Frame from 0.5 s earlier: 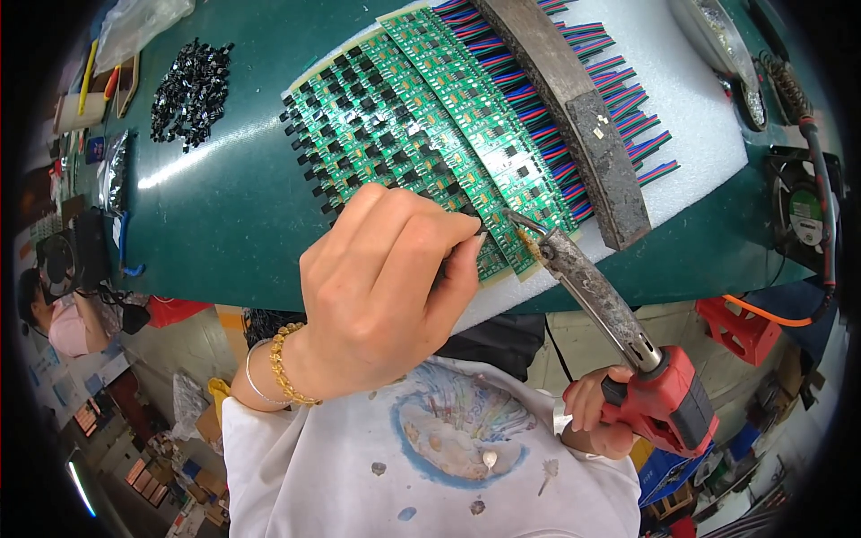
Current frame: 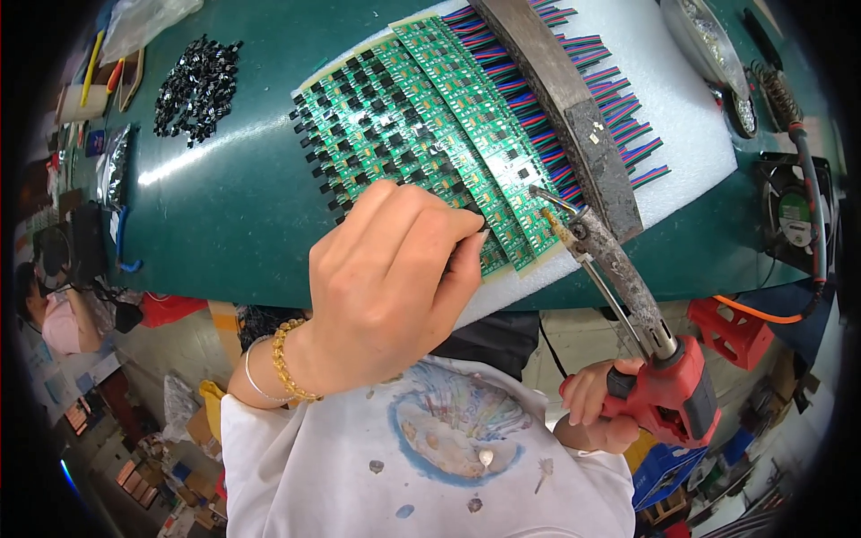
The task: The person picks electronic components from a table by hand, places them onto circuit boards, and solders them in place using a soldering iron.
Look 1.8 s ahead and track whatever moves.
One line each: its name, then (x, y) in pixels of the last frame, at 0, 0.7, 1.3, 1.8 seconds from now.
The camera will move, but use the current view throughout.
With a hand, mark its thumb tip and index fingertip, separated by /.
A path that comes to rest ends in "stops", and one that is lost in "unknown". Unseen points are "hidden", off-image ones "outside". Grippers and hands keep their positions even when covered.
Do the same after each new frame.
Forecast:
red-handled soldering gun: (659, 347) (640, 354) (648, 357) (678, 327)
right hand: (625, 452)/(619, 357) (614, 446)/(602, 378) (618, 450)/(613, 364) (632, 443)/(632, 346)

